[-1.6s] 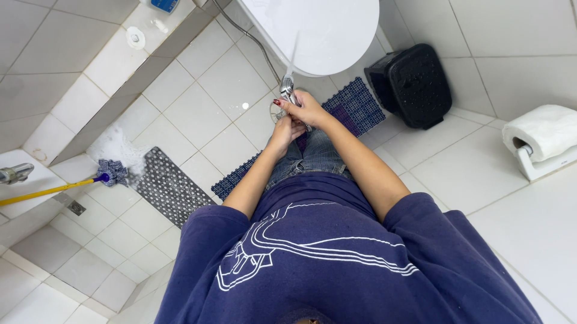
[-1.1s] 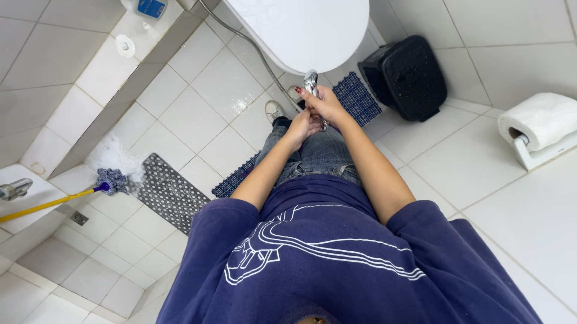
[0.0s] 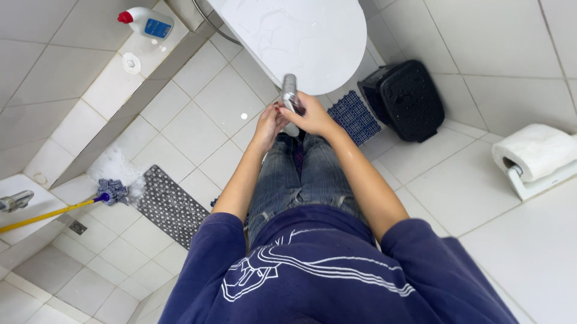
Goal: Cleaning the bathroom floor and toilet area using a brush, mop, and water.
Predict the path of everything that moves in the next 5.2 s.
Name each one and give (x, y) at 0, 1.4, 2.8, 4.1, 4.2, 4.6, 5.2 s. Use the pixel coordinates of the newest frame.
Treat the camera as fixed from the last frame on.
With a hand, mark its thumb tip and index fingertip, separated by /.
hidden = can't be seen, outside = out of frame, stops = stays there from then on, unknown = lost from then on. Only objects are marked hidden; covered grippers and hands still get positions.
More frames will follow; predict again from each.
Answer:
chrome bidet sprayer with hose: (290, 94) (350, 114) (340, 105) (220, 51) (217, 50) (219, 19) (249, 18)
white toilet lid: (298, 36) (302, 9) outside outside outside outside outside
left hand: (275, 104)/(287, 102) (304, 74)/(313, 86) (270, 52)/(284, 60) outside outside outside (238, 9)/(254, 10)
right hand: (281, 112)/(284, 105) (333, 115)/(336, 117) (324, 109)/(328, 111) (217, 84)/(221, 73) (214, 83)/(218, 73) (212, 60)/(221, 45) (233, 46)/(239, 45)

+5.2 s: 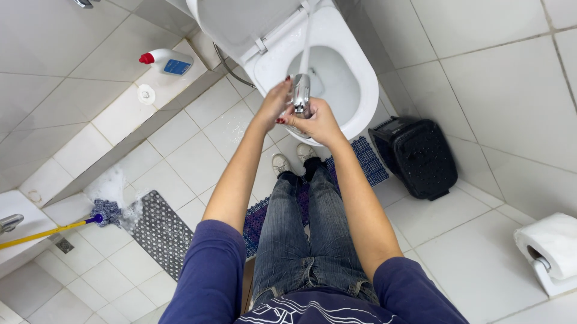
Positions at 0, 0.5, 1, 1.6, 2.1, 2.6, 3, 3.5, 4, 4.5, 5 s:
chrome bidet sprayer with hose: (301, 96) (271, 136) (285, 135) (274, 129) (273, 128) (306, 127) (333, 144) (348, 155) (345, 166) (312, 156) (281, 147)
left hand: (286, 78)/(299, 78) (265, 108)/(289, 109) (283, 133)/(295, 130) (280, 141)/(293, 148) (273, 140)/(290, 144) (302, 143)/(306, 137) (323, 158)/(328, 161) (331, 165)/(337, 168) (328, 175)/(331, 187) (302, 166)/(305, 159) (275, 160)/(277, 152)
right hand: (283, 119)/(288, 117) (266, 163)/(272, 156) (272, 156)/(277, 148) (266, 149)/(271, 147) (265, 149)/(268, 145) (293, 146)/(293, 142) (317, 156)/(317, 153) (333, 162)/(331, 162) (331, 172)/(330, 173) (298, 167)/(299, 165) (271, 164)/(274, 162)

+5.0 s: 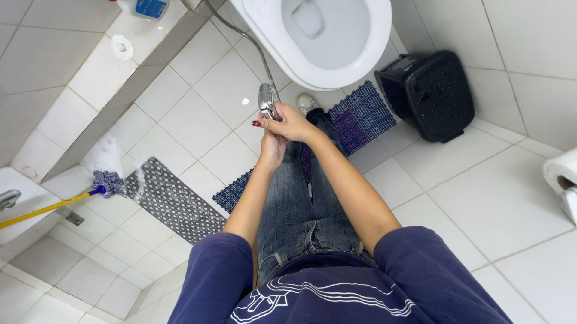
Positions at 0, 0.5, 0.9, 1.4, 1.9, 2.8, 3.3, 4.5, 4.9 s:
chrome bidet sprayer with hose: (268, 102) (255, 97) (268, 106) (332, 116) (406, 112) (404, 95) (340, 79) (246, 2) outside
white toilet seat ring: (325, 31) (325, 31) (325, 31) (325, 31) (325, 31) outside outside outside outside
left hand: (265, 119)/(266, 110) (255, 115)/(263, 107) (269, 123)/(284, 120) (317, 133)/(329, 139) (349, 84)/(353, 87) (343, 59)/(343, 64) outside outside outside
right hand: (258, 123)/(262, 120) (245, 118)/(251, 115) (258, 125)/(265, 125) (320, 128)/(323, 131) (385, 115)/(385, 117) (383, 100)/(385, 103) (329, 95)/(332, 94) (238, 49)/(256, 33) (266, 13)/(277, 8)

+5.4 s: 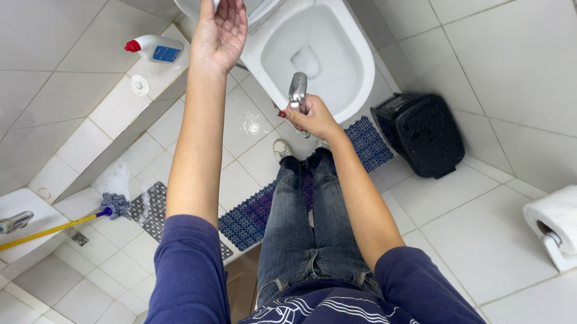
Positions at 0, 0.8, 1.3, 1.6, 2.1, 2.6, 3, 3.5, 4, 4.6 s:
chrome bidet sprayer with hose: (298, 94) (258, 131) (270, 135) (300, 123) (337, 136) (343, 140) (355, 137) (374, 136) (334, 147) (315, 159)
white toilet seat ring: (242, 7) (237, 14) (239, 17) (235, 19) (228, 23) (212, 12) (212, 13) (212, 13) (212, 13) hidden
left hand: outside (204, 9)/(252, 14) (212, 31)/(243, 26) (210, 27)/(238, 20) outside/(201, 2) outside/(182, 4) (199, 42)/(199, 40) (270, 114)/(259, 111) (317, 146)/(318, 143) (298, 138)/(327, 138)
right hand: (282, 112)/(287, 116) (251, 159)/(263, 150) (259, 161)/(279, 154) (284, 140)/(294, 143) (320, 149)/(323, 151) (324, 152)/(327, 156) (337, 142)/(337, 146) (357, 137)/(354, 144) (321, 167)/(324, 158) (309, 181)/(320, 178)

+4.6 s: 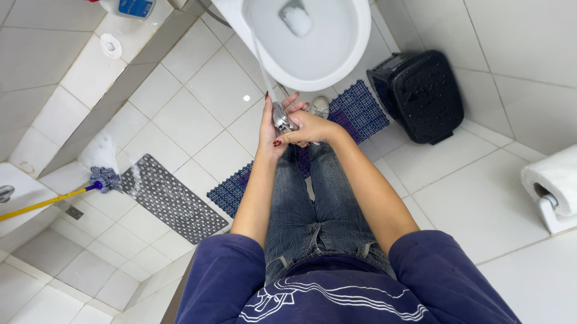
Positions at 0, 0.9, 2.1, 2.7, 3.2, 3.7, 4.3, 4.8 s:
chrome bidet sprayer with hose: (282, 119) (284, 125) (347, 113) (285, 115) (286, 112) (359, 95) (366, 111) (349, 114)
left hand: (264, 97)/(297, 96) (265, 116)/(307, 107) (325, 112)/(352, 120) (278, 121)/(293, 117) (271, 116)/(304, 105) (332, 122)/(334, 138) (345, 144)/(339, 155) (330, 148)/(323, 159)
right hand: (277, 143)/(290, 139) (280, 146)/(290, 140) (335, 124)/(345, 129) (280, 132)/(293, 132) (280, 131)/(282, 126) (349, 92)/(346, 97) (353, 115)/(351, 121) (335, 120)/(334, 124)

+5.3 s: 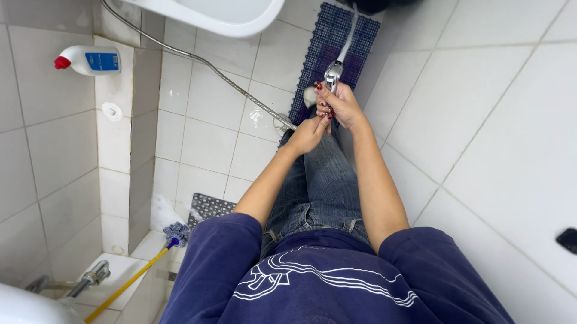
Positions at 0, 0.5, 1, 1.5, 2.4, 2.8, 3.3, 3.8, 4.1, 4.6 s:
chrome bidet sprayer with hose: (332, 78) (334, 78) (336, 88) (333, 95) (315, 88) (303, 88) (284, 107) (244, 135) (221, 138) (194, 129)
left hand: (329, 116)/(327, 133) (329, 119)/(326, 134) (328, 124)/(323, 141) (326, 131)/(320, 148) (314, 126)/(313, 143) (309, 127)/(310, 143) (301, 139)/(306, 155) (275, 156)/(287, 167) (260, 154)/(277, 163) (240, 141)/(262, 144)
right hand: (318, 85)/(319, 91) (321, 87)/(319, 92) (323, 92)/(321, 99) (321, 99)/(319, 105) (304, 96)/(305, 103) (293, 100)/(296, 106) (275, 117)/(282, 124) (236, 157)/(247, 156) (213, 164)/(226, 160) (185, 161)/(203, 153)

